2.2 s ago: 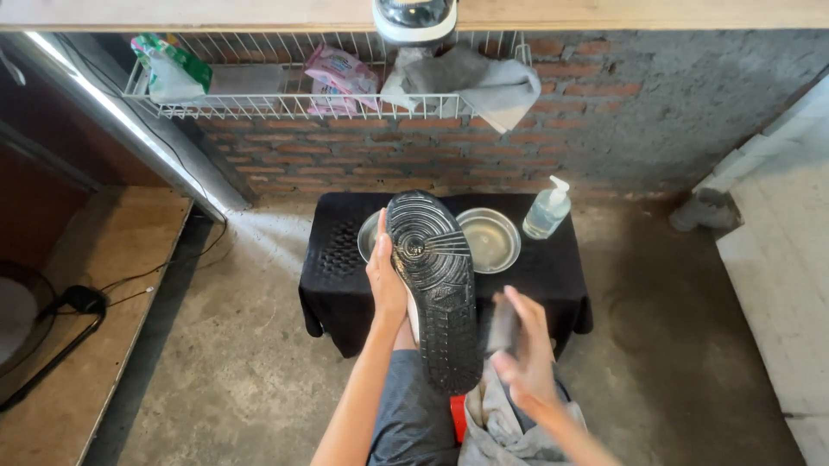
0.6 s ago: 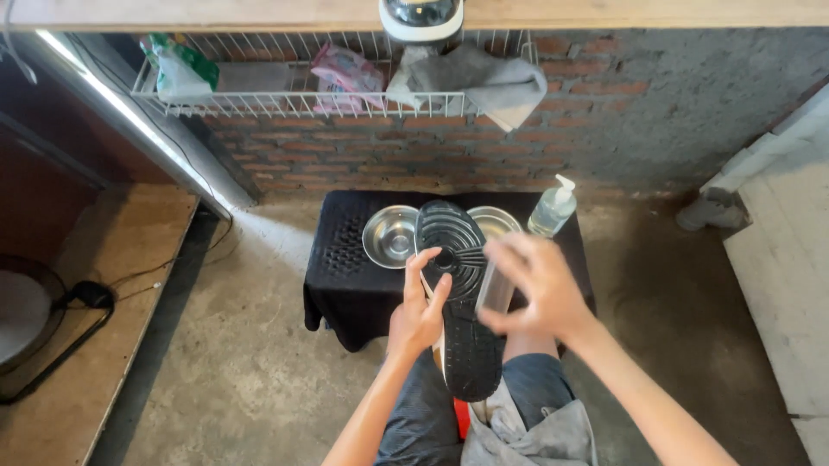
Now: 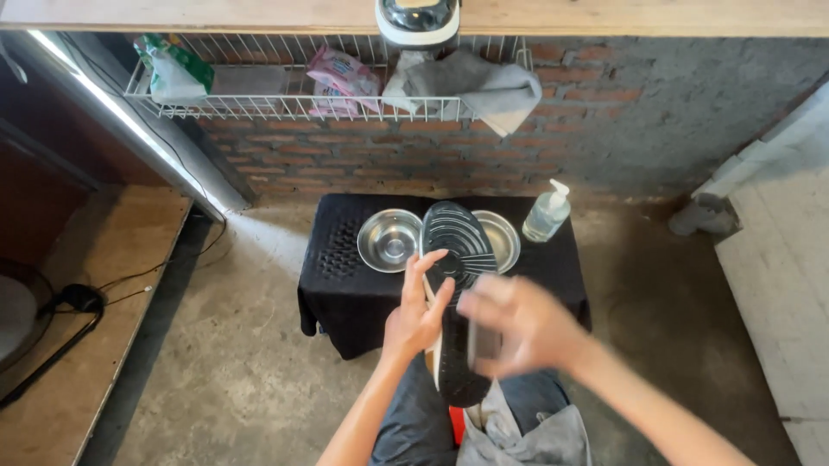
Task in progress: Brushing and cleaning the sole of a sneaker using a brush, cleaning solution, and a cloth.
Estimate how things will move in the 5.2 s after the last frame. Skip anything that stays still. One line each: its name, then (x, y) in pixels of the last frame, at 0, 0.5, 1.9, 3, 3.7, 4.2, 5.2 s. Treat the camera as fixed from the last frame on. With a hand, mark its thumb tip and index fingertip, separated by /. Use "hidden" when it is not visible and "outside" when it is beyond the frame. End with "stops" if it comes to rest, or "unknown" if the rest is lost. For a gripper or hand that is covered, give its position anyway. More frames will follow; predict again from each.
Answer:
black-soled sneaker: (456, 304) (458, 300) (457, 293) (453, 290) (446, 289) (441, 285) (443, 309)
dark rectangular scrub brush: (483, 334) (489, 300) (452, 376) (470, 350) (465, 337) (478, 395) (510, 284)
left hand: (451, 286)/(443, 254) (446, 275)/(434, 244) (436, 271)/(432, 244) (439, 267)/(436, 239) (431, 262)/(426, 236) (422, 261)/(416, 236) (429, 287)/(422, 259)
right hand: (472, 365)/(459, 301) (465, 330)/(488, 258) (440, 410)/(429, 340) (461, 389)/(454, 314) (449, 384)/(448, 317) (472, 424)/(467, 352) outside/(506, 325)

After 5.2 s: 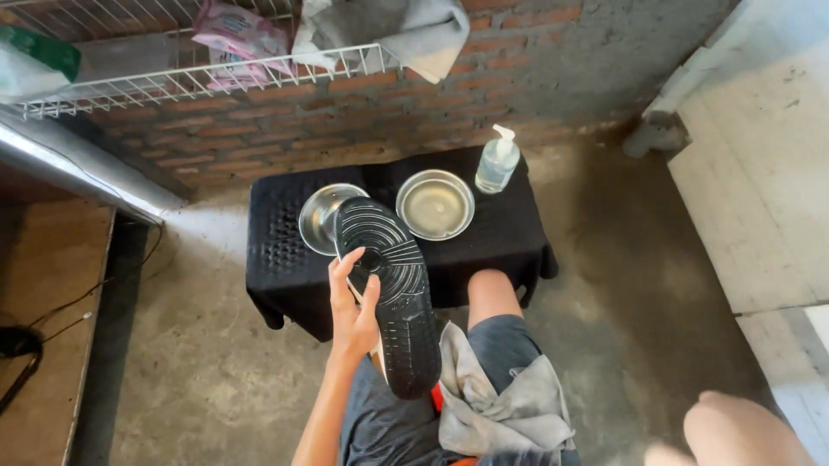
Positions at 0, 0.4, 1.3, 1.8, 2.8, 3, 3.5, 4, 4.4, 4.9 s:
black-soled sneaker: (392, 298) (382, 289) (378, 297) (377, 293) (377, 292) (378, 295) (381, 293) (381, 286) (379, 289) (399, 283)
dark rectangular scrub brush: (461, 257) (468, 214) (437, 203) (441, 202) (432, 201) (438, 149) (438, 194) (432, 208) (446, 201) (433, 249)
left hand: (373, 276)/(359, 247) (357, 268)/(342, 240) (352, 271)/(338, 243) (352, 271)/(338, 241) (352, 271)/(338, 241) (354, 269)/(340, 239) (357, 264)/(342, 233) (356, 261)/(341, 230) (355, 261)/(341, 230) (380, 260)/(370, 228)
right hand: outside/(404, 386) (454, 250)/(461, 185) (416, 219)/(442, 175) (418, 219)/(449, 173) (410, 220)/(440, 174) (410, 169)/(456, 129) (411, 206)/(453, 168) (407, 218)/(441, 172) (421, 212)/(461, 175) (416, 298)/(426, 219)

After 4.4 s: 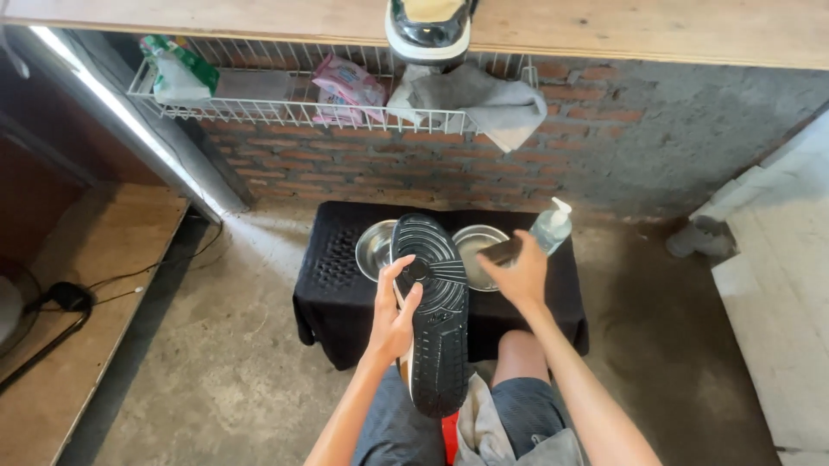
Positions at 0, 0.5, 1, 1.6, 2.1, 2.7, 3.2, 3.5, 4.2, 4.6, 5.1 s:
black-soled sneaker: (434, 313) (452, 312) (454, 301) (454, 311) (448, 296) (453, 289) (439, 287) stops
dark rectangular scrub brush: (500, 251) (493, 287) (474, 361) (496, 311) (477, 409) (487, 388) (529, 338) (534, 329) (499, 362) (514, 352) (515, 350)
left hand: (418, 283)/(412, 254) (440, 288)/(437, 258) (441, 275)/(439, 250) (441, 276)/(439, 248) (434, 269)/(432, 243) (433, 264)/(428, 240) (416, 271)/(401, 251) (412, 282)/(393, 265) (415, 290)/(396, 275) (418, 289)/(400, 273) (419, 282)/(398, 263)
right hand: (476, 256)/(517, 231) (468, 328)/(493, 259) (466, 390)/(467, 334) (469, 363)/(483, 306) (471, 437)/(480, 384) (478, 420)/(492, 356) (497, 371)/(529, 325) (503, 354)/(547, 308) (484, 380)/(520, 329) (489, 369)/(529, 317) (482, 382)/(521, 326)

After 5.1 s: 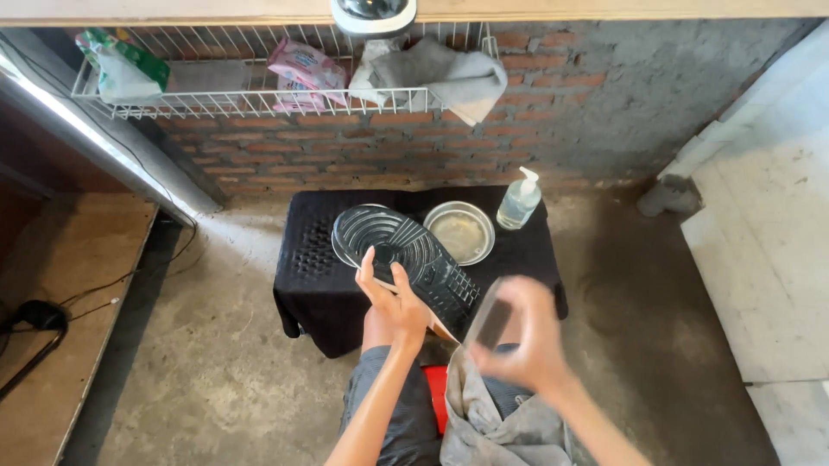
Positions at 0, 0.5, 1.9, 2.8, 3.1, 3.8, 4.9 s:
black-soled sneaker: (411, 271) (410, 267) (410, 268) (424, 268) (439, 289) (448, 321) (448, 326)
dark rectangular scrub brush: (490, 318) (497, 298) (481, 343) (473, 320) (461, 317) (465, 288) (455, 316)
left hand: (392, 263)/(369, 247) (394, 264)/(370, 248) (385, 262)/(364, 246) (414, 253)/(406, 231) (433, 267)/(425, 241) (433, 287)/(438, 263) (432, 289)/(440, 256)
right hand: (461, 352)/(494, 295) (470, 326)/(507, 273) (465, 365)/(486, 300) (462, 363)/(470, 286) (451, 367)/(450, 288) (444, 338)/(457, 263) (445, 350)/(446, 266)

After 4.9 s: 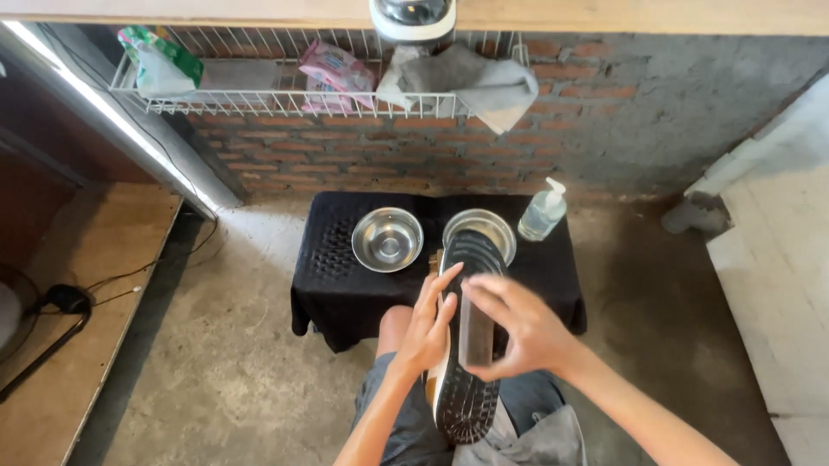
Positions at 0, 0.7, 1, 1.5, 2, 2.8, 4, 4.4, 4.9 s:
dark rectangular scrub brush: (475, 326) (472, 281) (475, 286) (475, 260) (487, 236) (513, 239) (507, 285) (504, 295) (480, 336)
left hand: (453, 298)/(463, 265) (472, 309)/(464, 264) (456, 305)/(453, 260) (458, 310)/(455, 259) (462, 309)/(454, 265) (460, 308)/(454, 264) (440, 291)/(428, 248) (434, 286)/(421, 246) (447, 300)/(437, 257)
right hand: (463, 360)/(469, 276) (456, 312)/(460, 232) (459, 321)/(457, 239) (454, 304)/(462, 225) (472, 268)/(481, 203) (498, 250)/(515, 212) (485, 321)/(515, 255) (476, 332)/(502, 266) (464, 356)/(472, 285)

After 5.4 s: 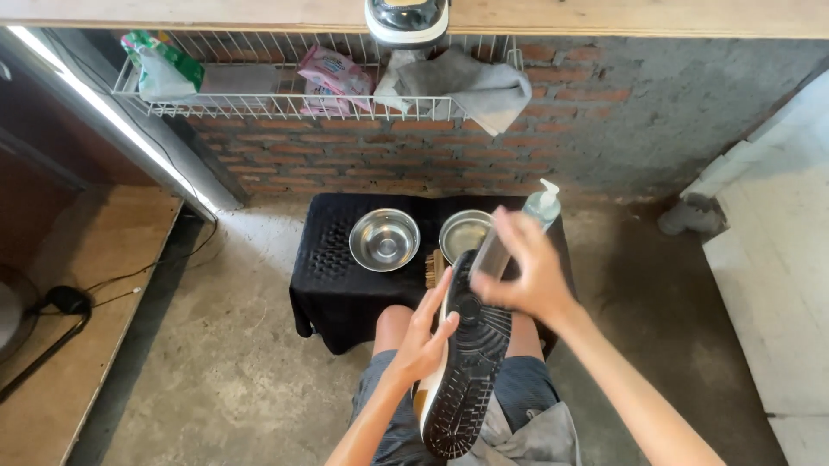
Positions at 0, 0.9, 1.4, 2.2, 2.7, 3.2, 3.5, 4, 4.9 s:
black-soled sneaker: (466, 353) (461, 362) (468, 353) (449, 316) (465, 346) (459, 361) (462, 359) (464, 356) (473, 360)
dark rectangular scrub brush: (492, 254) (464, 290) (492, 232) (455, 314) (463, 256) (466, 279) (465, 285) (476, 262) (482, 249)
left hand: (457, 312)/(452, 270) (462, 323)/(459, 285) (458, 315)/(452, 272) (433, 279)/(426, 238) (450, 300)/(446, 257) (452, 316)/(448, 266) (462, 320)/(451, 271) (455, 313)/(446, 263) (463, 316)/(458, 273)
right hand: (475, 290)/(492, 222) (455, 312)/(457, 237) (470, 248)/(490, 203) (442, 341)/(448, 264) (445, 308)/(453, 221) (451, 310)/(461, 219) (452, 317)/(453, 229) (455, 300)/(474, 212) (465, 270)/(479, 204)

